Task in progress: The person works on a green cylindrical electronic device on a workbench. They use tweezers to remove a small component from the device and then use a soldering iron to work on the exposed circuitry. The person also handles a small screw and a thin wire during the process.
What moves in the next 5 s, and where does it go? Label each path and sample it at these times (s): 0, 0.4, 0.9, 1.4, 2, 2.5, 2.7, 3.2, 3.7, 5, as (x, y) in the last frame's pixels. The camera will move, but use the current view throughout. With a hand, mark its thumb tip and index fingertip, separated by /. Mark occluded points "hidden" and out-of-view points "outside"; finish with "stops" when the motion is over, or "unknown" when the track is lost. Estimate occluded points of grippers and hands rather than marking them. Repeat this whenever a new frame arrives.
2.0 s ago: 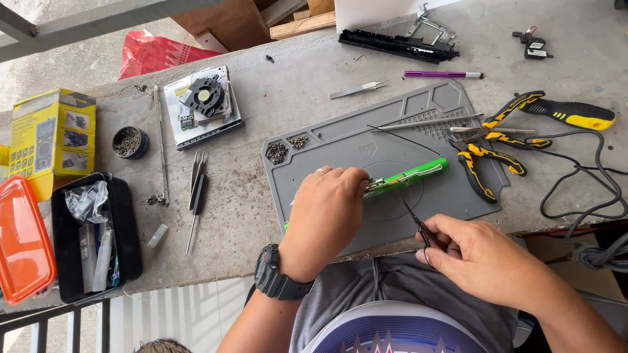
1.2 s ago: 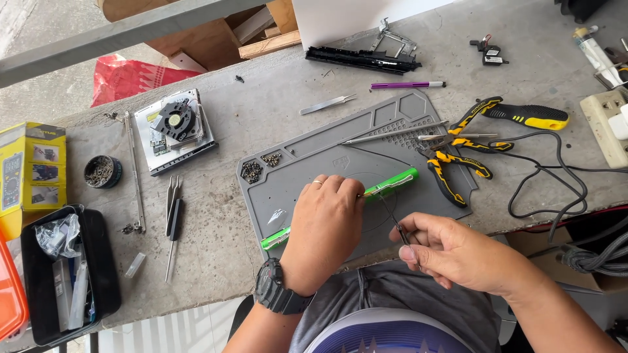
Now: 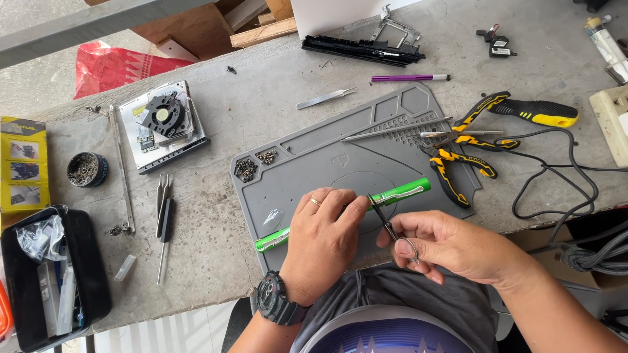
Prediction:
green cylindrical device: (345, 208) (349, 210) (348, 202) (348, 194) (343, 195) (343, 197) (343, 197) (341, 196) (339, 194) (337, 193)
small black scissors: (391, 231) (392, 225) (394, 233) (392, 225) (368, 226) (351, 217) (349, 217) (346, 218) (352, 217) (351, 215)
small narrow circuit board: hidden hidden hidden (338, 180) (326, 189) (319, 196) (318, 196) (316, 197) (315, 199) (309, 194)
left hand: (341, 210)/(365, 204) (342, 212)/(365, 207) (342, 203)/(359, 199) (334, 184)/(341, 176) (318, 190)/(334, 174) (320, 204)/(338, 182) (319, 202)/(337, 181) (316, 203)/(334, 182) (311, 200)/(330, 185) (308, 192)/(325, 179)
right hand: (394, 244)/(382, 251) (404, 233)/(387, 248) (402, 251)/(385, 255) (397, 257)/(400, 239) (375, 252)/(381, 232) (356, 239)/(381, 237) (353, 240)/(381, 237) (348, 238)/(375, 233) (355, 238)/(382, 234) (354, 243)/(377, 228)

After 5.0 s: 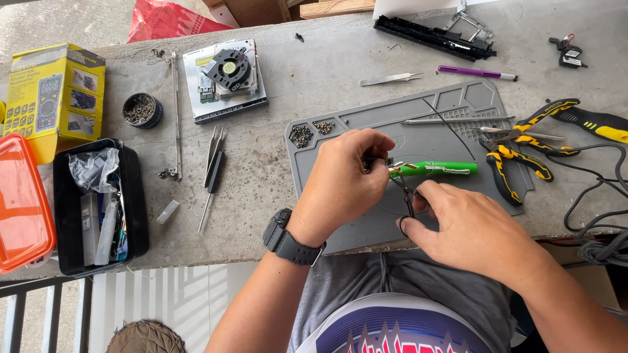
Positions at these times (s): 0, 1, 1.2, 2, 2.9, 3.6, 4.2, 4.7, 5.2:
green cylindrical device: (398, 171) (397, 168) (390, 166) (390, 166) (380, 173) (383, 171) (385, 175) (373, 181) (375, 179)
small black scissors: (407, 195) (410, 192) (410, 196) (414, 202) (406, 209) stops
small narrow circuit board: (381, 164) (381, 164) (363, 128) (328, 71) (325, 77) stops
left hand: (374, 164)/(392, 154) (373, 164)/(392, 156) (352, 133)/(360, 118) (320, 72)/(325, 58) (352, 196)/(349, 184) (346, 197)/(347, 188) (365, 202)/(360, 181) (286, 175)/(287, 169) (279, 181)/(270, 171)
right hand: (404, 224)/(425, 213) (405, 210)/(418, 214) (414, 221)/(425, 211) (423, 222)/(420, 200) (399, 176)/(394, 170) (414, 176)/(412, 176) (401, 172)/(398, 168) (385, 171)/(378, 165) (400, 183)/(392, 177)

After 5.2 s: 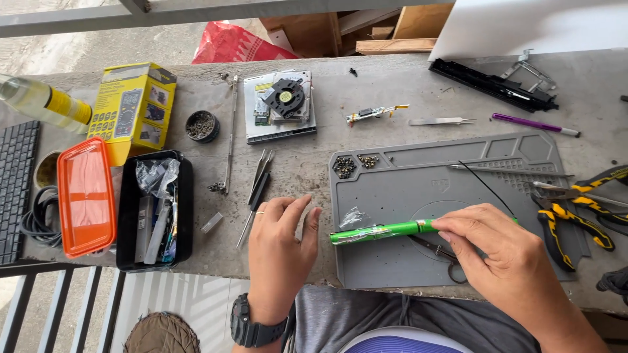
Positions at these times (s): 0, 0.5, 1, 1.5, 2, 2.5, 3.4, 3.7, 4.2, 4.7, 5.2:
green cylindrical device: (417, 227) (427, 225) (429, 226) (426, 224) (427, 224) (424, 226) (421, 230) (421, 236) (420, 238) (429, 236) (430, 237)
left hand: (320, 213)/(313, 201) (401, 233)/(407, 228) (398, 234)/(396, 235) (381, 231)/(400, 226) (400, 232)/(403, 229) (398, 226)/(395, 230) (342, 242)/(332, 205) (315, 238)/(330, 213) (360, 247)/(361, 235) (364, 238)/(371, 243) (365, 243)/(370, 243)
right hand: (443, 233)/(435, 226) (440, 231)/(437, 215) (442, 231)/(439, 217) (441, 230)/(439, 216) (442, 231)/(440, 217) (442, 232)/(439, 218) (393, 239)/(394, 232) (389, 247)/(390, 236) (388, 251)/(385, 231) (385, 238)/(389, 240) (376, 240)/(383, 243)

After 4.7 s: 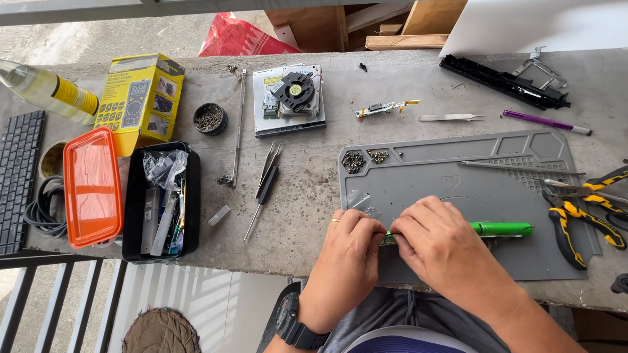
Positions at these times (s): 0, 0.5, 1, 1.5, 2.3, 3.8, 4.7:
green cylindrical device: (442, 230) (444, 231) (438, 232) (433, 230) (421, 234) (435, 226) (432, 226)
left hand: (375, 232)/(381, 237) (375, 237)/(381, 237) (381, 238)/(380, 234) (364, 248)/(363, 224) (362, 249)/(366, 237) (371, 245)/(382, 229) (381, 233)/(383, 236)
right hand: (396, 232)/(400, 235) (387, 234)/(393, 237) (407, 211)/(405, 216) (389, 234)/(380, 219) (414, 228)/(414, 228) (468, 249)/(461, 234) (440, 237)/(439, 224)

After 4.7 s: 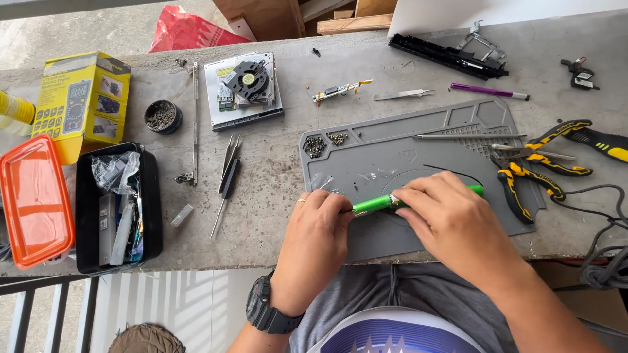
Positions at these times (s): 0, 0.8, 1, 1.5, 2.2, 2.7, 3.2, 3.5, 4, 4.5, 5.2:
green cylindrical device: (392, 200) (404, 198) (402, 200) (402, 199) (406, 196) (396, 204) (394, 202) (393, 199) (393, 201) (391, 208) (395, 201)
left hand: (346, 213)/(348, 216) (338, 222)/(333, 201) (334, 223)/(335, 206) (331, 226)/(340, 222) (333, 222)/(342, 217) (344, 221)/(338, 225) (336, 223)/(335, 210) (338, 225)/(336, 215) (341, 225)/(339, 210) (296, 243)/(289, 217) (334, 248)/(320, 211)
right hand: (400, 210)/(398, 197) (362, 223)/(352, 207) (350, 220)/(350, 222) (369, 214)/(365, 223) (376, 235)/(367, 234) (379, 216)/(358, 220) (362, 235)/(347, 229) (379, 238)/(365, 231) (385, 239)/(373, 234) (345, 243)/(335, 242) (386, 245)/(390, 220)

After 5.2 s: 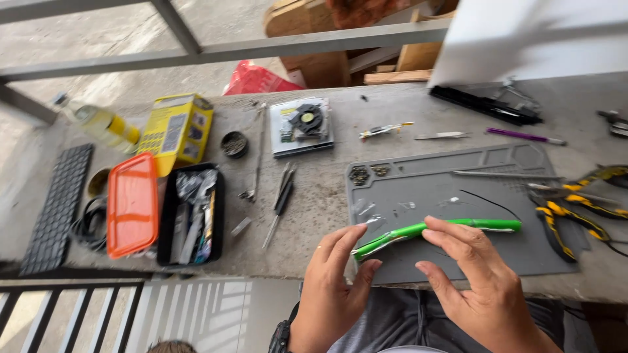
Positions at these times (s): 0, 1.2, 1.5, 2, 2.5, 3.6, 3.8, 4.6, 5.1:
green cylindrical device: (432, 226) (448, 224) (448, 224) (448, 224) (448, 224) (448, 221) (445, 219) (424, 229) (423, 228)
yellow and black long-nose pliers: (564, 192) (570, 198) (576, 203) (583, 206) (592, 210) outside outside hidden hidden
yellow and black cutting pliers: (549, 210) (549, 210) (549, 210) (548, 210) (581, 219) outside outside hidden hidden
silver craft knife: (574, 193) (574, 193) (574, 193) (574, 193) (574, 193) (550, 180) (555, 178) (407, 253) (390, 247)
left hand: (375, 261)/(364, 226) (426, 261)/(430, 247) (416, 265)/(422, 251) (405, 268)/(412, 253) (400, 265)/(409, 250) (389, 254)/(399, 240) (364, 243)/(372, 232) (382, 242)/(379, 240) (378, 242)/(378, 243)
right hand: (423, 262)/(427, 237) (563, 208)/(569, 200) (587, 210)/(582, 203) (547, 218)/(556, 200) (569, 232)/(581, 203) (562, 187)/(556, 177) (571, 190)/(563, 182) (413, 262)/(404, 247) (395, 252)/(386, 239)

